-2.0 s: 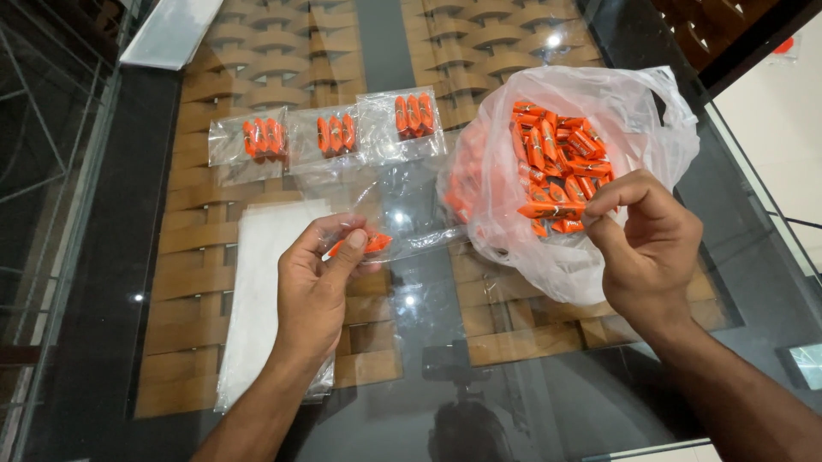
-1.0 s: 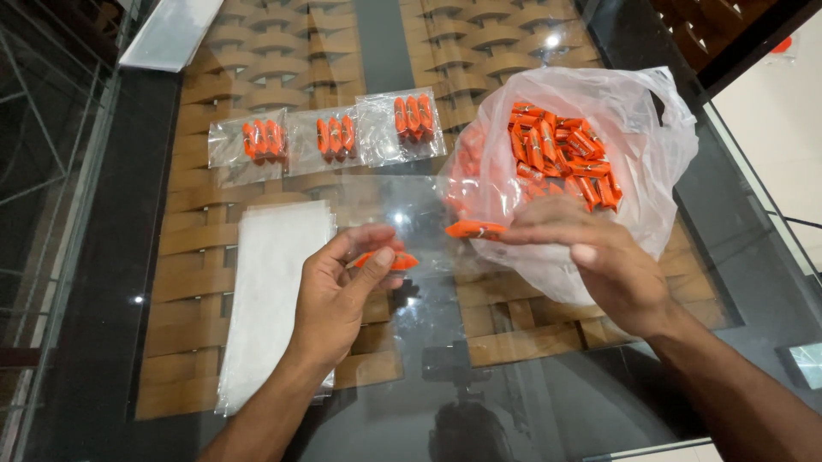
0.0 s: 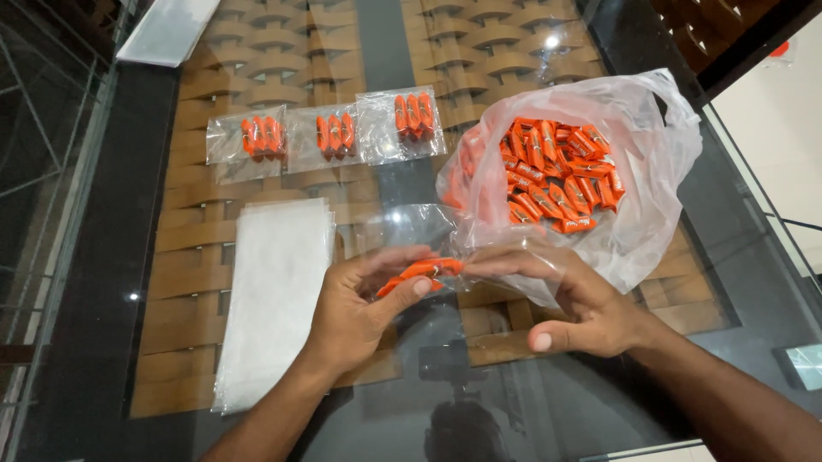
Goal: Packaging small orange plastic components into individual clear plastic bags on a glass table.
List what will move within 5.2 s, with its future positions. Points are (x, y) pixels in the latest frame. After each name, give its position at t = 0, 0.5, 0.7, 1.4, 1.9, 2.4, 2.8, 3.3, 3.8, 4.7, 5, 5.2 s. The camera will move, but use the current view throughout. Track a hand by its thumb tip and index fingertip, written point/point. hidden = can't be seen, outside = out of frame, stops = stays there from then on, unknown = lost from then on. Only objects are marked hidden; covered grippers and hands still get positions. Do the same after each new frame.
clear plastic bag with orange pieces: (437, 250) (434, 260) (429, 255) (441, 245) (440, 229) (433, 235) (420, 227) stops
small orange piece: (433, 267) (412, 276) (410, 273) (414, 266) (398, 253) (392, 253) (387, 251) (378, 250) stops
small orange piece: hidden hidden hidden hidden hidden hidden hidden hidden (582, 189) (550, 209) (528, 224) (529, 227)
left hand: (429, 283)/(430, 251) (431, 284)/(424, 249) (407, 269)/(421, 253) (414, 270)/(423, 254) (388, 250)/(399, 244) (376, 242)/(397, 235) (381, 249)/(389, 241) (382, 251)/(380, 240) stops
right hand: (529, 343)/(471, 272) (496, 324)/(454, 272) (511, 301)/(459, 263) (521, 266)/(483, 255) (586, 196)/(568, 199) (546, 240)/(537, 219) (587, 228)/(574, 214) (578, 217)/(562, 212) (591, 189)/(571, 169) (566, 208)/(563, 194) (545, 221)/(553, 209) (547, 221)/(551, 213)

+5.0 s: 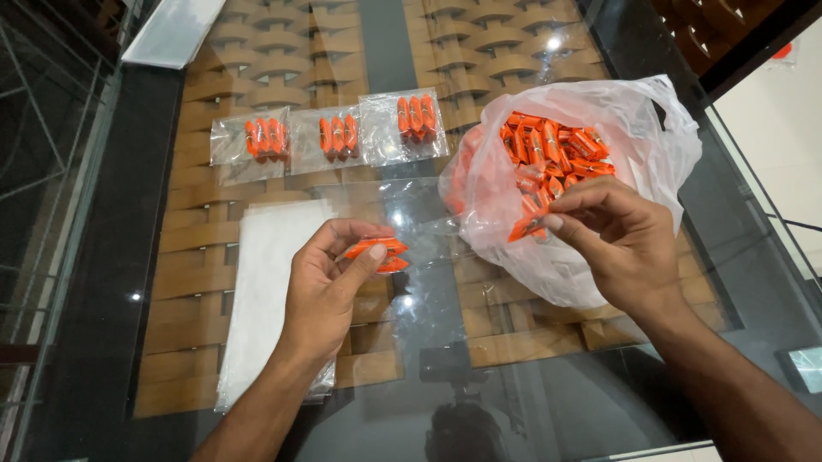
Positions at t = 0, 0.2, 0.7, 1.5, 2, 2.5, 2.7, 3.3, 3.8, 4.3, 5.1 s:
clear plastic bag with orange pieces: (417, 226) (418, 226) (421, 229) (425, 224) (428, 238) (441, 255) (441, 258) (446, 265) (450, 264) (455, 271) (460, 256)
small orange piece: (378, 246) (377, 245) (376, 246) (380, 245) (396, 259) (408, 272) (409, 274) (415, 280) (410, 280) (404, 283) (408, 277)
small orange piece: (530, 225) (531, 227) (512, 237) (509, 240) (468, 243) (447, 252) (445, 257) (445, 265) (435, 264) (417, 271) (407, 262)
left hand: (383, 249)/(381, 238) (381, 247)/(379, 238) (381, 247)/(380, 239) (385, 245)/(383, 236) (406, 261)/(403, 247) (430, 276)/(425, 253) (432, 277)/(434, 256) (439, 279)/(442, 257) (443, 277)/(427, 243) (442, 284)/(425, 251) (420, 264)/(419, 246)
right hand: (547, 222)/(555, 210) (549, 222)/(553, 214) (541, 234)/(543, 215) (541, 232)/(534, 224) (553, 276)/(500, 237) (533, 304)/(482, 248) (528, 307)/(474, 254) (540, 298)/(479, 257) (517, 323)/(467, 273) (478, 336)/(457, 293) (501, 310)/(483, 277)

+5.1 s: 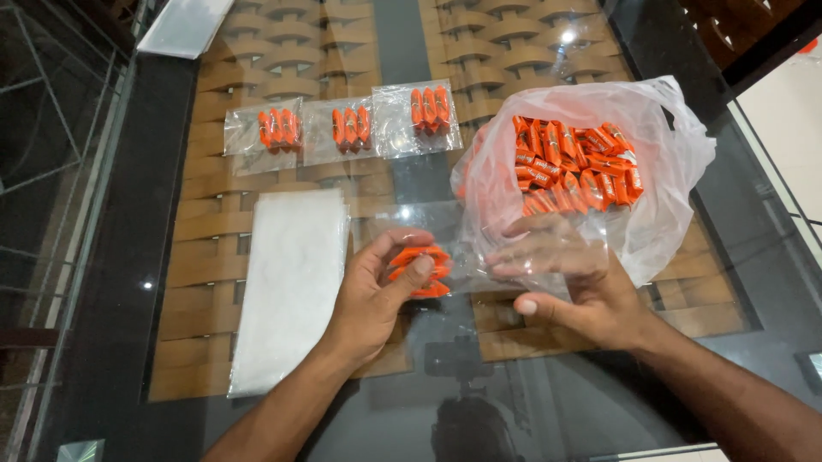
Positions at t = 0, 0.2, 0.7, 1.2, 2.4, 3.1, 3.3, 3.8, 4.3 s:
clear plastic bag with orange pieces: (473, 252) (467, 261) (464, 268) (464, 270) (433, 230) (498, 254) (497, 254) (504, 246) (486, 253)
small orange piece: (420, 272) (420, 277) (425, 285) (423, 287) (405, 249) hidden hidden hidden hidden
small orange piece: (419, 257) (420, 260) (428, 269) (423, 272) (393, 235) hidden hidden hidden hidden
left hand: (433, 259)/(431, 241) (439, 267)/(440, 252) (452, 276)/(443, 252) (457, 278)/(446, 256) (398, 245)/(396, 226) (458, 287)/(451, 273) (457, 291)/(448, 271) (454, 288)/(456, 264) (428, 268)/(425, 267)
right hand: (513, 307)/(496, 273) (517, 315)/(492, 291) (498, 326)/(484, 297) (495, 320)/(478, 294) (556, 230)/(553, 200) (500, 287)/(498, 271) (499, 286)/(498, 273) (530, 261)/(518, 259) (517, 267)/(516, 256)

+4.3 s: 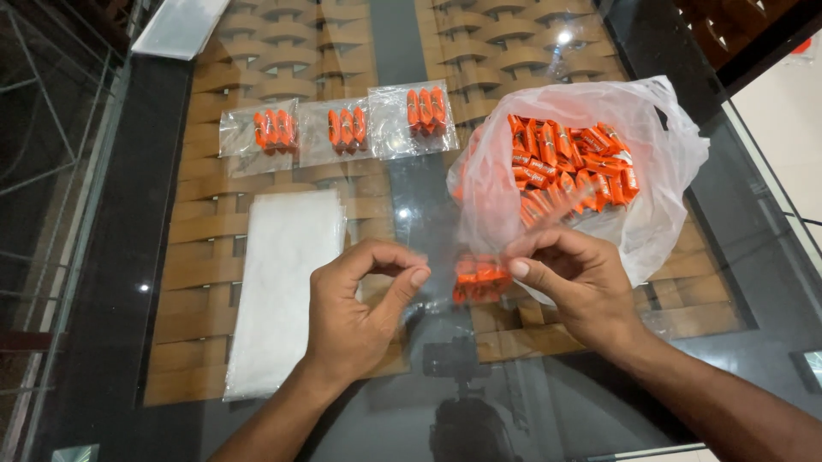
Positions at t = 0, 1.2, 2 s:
clear plastic bag with orange pieces: (482, 254) (466, 292) (326, 153)
left hand: (423, 269)/(421, 268) (421, 283)/(419, 280) (322, 151)/(312, 146)
right hand: (513, 267)/(512, 257) (479, 348)/(477, 249) (483, 298)/(472, 244)

